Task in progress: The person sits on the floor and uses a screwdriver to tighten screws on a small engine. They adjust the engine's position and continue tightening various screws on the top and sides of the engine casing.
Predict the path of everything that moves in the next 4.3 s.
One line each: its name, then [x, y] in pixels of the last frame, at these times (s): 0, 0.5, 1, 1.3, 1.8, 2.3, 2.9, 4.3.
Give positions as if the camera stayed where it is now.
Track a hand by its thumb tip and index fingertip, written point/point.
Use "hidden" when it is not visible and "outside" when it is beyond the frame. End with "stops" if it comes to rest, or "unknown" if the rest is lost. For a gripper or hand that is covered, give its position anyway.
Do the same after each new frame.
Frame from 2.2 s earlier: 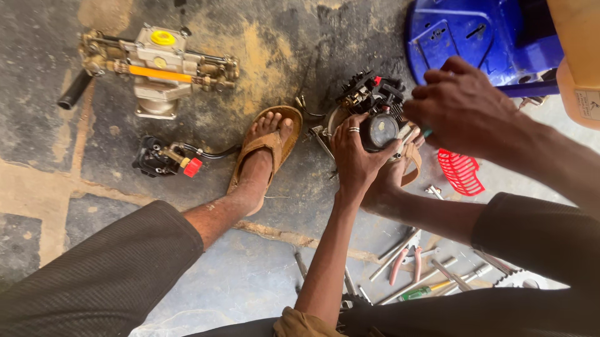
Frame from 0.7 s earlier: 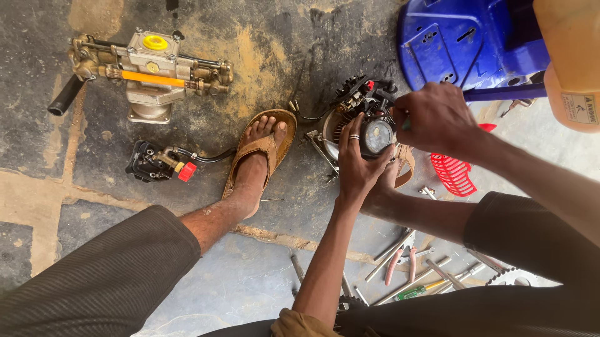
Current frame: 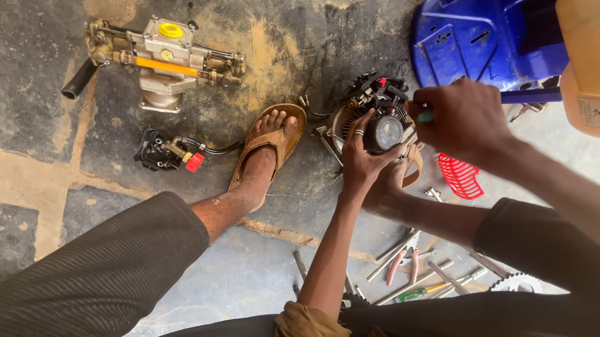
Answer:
small engine: [373, 118] [375, 118] [375, 118] [374, 118] [371, 119] [368, 114] [370, 111] [354, 114]
teal T-handle screwdriver: [423, 118] [411, 155] [415, 163] [413, 170] [394, 181] [392, 166] [567, 191] [387, 234]
left hand: [403, 147]/[371, 109] [404, 151]/[371, 110] [406, 152]/[371, 111] [406, 153]/[370, 113] [393, 155]/[363, 118] [394, 142]/[363, 109] [389, 138]/[376, 88] [366, 123]/[345, 99]
right hand: [418, 119]/[416, 118] [417, 160]/[414, 156] [415, 161]/[405, 150] [404, 166]/[403, 156] [385, 181]/[395, 171] [396, 161]/[398, 156] [502, 162]/[481, 134] [375, 238]/[382, 225]

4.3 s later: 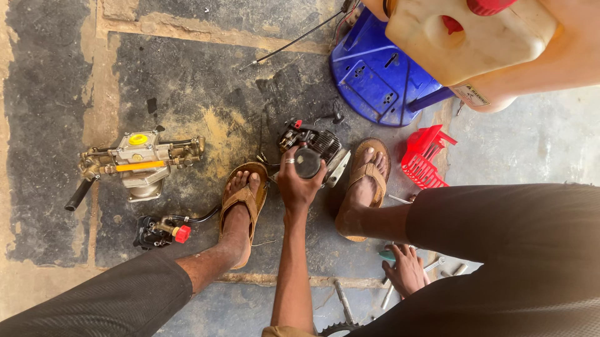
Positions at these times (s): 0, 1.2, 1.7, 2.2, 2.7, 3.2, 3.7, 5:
small engine: [310, 155] [316, 158] [305, 135] [296, 149] [303, 161] [307, 169] [311, 174] [311, 166]
left hand: [323, 159]/[300, 145] [333, 177]/[304, 162] [330, 165]/[294, 157] [294, 177]/[274, 182] [267, 155]/[268, 153] [271, 169]/[277, 169] [281, 183]/[282, 179] [296, 200]/[283, 175]
right hand: [385, 263]/[388, 247] [336, 167]/[334, 130] [322, 156]/[314, 93] [317, 170]/[306, 107] [327, 184]/[312, 122] [335, 190]/[324, 135] [341, 196]/[337, 156] [366, 238]/[373, 227]

